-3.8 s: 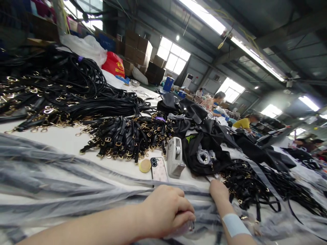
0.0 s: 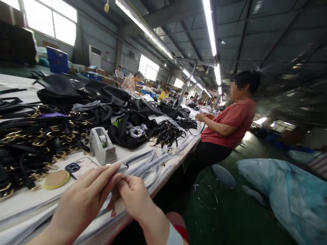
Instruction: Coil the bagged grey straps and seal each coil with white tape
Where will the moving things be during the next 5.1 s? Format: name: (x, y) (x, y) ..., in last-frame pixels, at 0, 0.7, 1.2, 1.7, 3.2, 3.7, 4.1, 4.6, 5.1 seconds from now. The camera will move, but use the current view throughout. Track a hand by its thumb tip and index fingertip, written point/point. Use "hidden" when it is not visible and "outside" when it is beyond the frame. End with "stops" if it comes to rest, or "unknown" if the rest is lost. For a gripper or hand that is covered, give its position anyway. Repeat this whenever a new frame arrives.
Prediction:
grey strap in clear plastic sleeve: (113, 187) (121, 178) (114, 190) (122, 205) (114, 212) (112, 197) (111, 186) (109, 174) (112, 185)
white paper strip: (118, 201) (120, 184) (120, 201) (134, 177) hidden hidden hidden (112, 173) (117, 181)
left hand: (118, 180)/(120, 167) (115, 175)/(124, 165) (119, 175)/(125, 170) (127, 190)/(131, 178) (111, 209)/(125, 201) unknown
right hand: (117, 180)/(109, 193) (122, 181)/(118, 176) (126, 210)/(121, 195) (132, 183)/(135, 187) (133, 161)/(130, 159) (109, 144)/(112, 149) (114, 156)/(119, 162) (127, 168)/(126, 167) (128, 169)/(118, 172)

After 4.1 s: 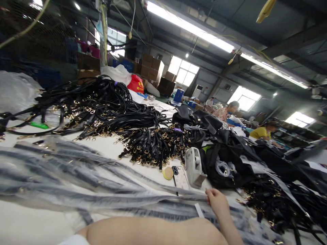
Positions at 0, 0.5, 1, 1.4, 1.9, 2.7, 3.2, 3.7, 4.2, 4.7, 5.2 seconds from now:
grey strap in clear plastic sleeve: (221, 232) (219, 214) (223, 232) (225, 239) (230, 237) (230, 239) (230, 238) (230, 237) (229, 237) (227, 235) (227, 235)
white paper strip: hidden (223, 215) (228, 233) (230, 236) (231, 241) hidden hidden hidden hidden hidden hidden
right hand: (208, 185)/(208, 193) (258, 237)/(246, 228) (257, 240)/(236, 225) outside/(236, 232) outside/(241, 236) outside/(237, 239) outside/(238, 234) outside/(246, 232) outside/(244, 226) outside/(243, 230) outside/(242, 228)

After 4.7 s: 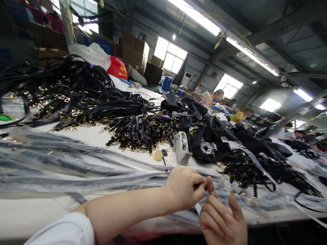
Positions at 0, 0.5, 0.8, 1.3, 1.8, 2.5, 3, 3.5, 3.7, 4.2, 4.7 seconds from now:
grey strap in clear plastic sleeve: (202, 189) (202, 189) (200, 187) (202, 187) (204, 194) (191, 214) (198, 203) (194, 223) (195, 226) (203, 208) (203, 207)
white paper strip: hidden hidden hidden hidden (205, 193) (198, 200) (200, 199) (201, 204) (201, 206) (203, 210) (203, 211)
left hand: (203, 184)/(200, 191) (204, 184)/(208, 187) (202, 181)/(203, 187) (204, 183)/(208, 186) (210, 182)/(206, 190) (216, 196)/(209, 203) (213, 189)/(208, 195) (204, 225)/(200, 222) (204, 227)/(200, 224) (210, 202)/(216, 201) (206, 204)/(215, 190)
right hand: (227, 194)/(214, 183) (229, 195)/(213, 183) (223, 194)/(207, 182) (229, 195)/(212, 179) (232, 200)/(210, 182) (221, 190)/(206, 183) (224, 194)/(227, 183) (211, 216)/(202, 202) (210, 221)/(209, 223) (223, 197)/(218, 192) (217, 191)/(211, 194)

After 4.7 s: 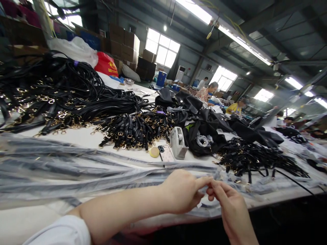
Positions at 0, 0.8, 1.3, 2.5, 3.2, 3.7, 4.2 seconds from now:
grey strap in clear plastic sleeve: (198, 199) (197, 202) (199, 195) (197, 175) (196, 172) (198, 175) (203, 182)
white paper strip: (198, 202) (199, 203) (198, 203) (198, 174) (198, 170) (201, 170) (205, 180)
left hand: (202, 196)/(210, 181) (196, 192)/(215, 180) (206, 191)/(213, 178) (200, 168)/(202, 169) (201, 172)/(201, 167) (201, 172)/(201, 168) (204, 178)/(209, 178)
right hand: (211, 183)/(206, 186) (219, 180)/(216, 177) (226, 185)/(227, 186) (205, 184)/(200, 181) (198, 182)/(196, 178) (197, 182)/(193, 181) (196, 180)/(196, 181)

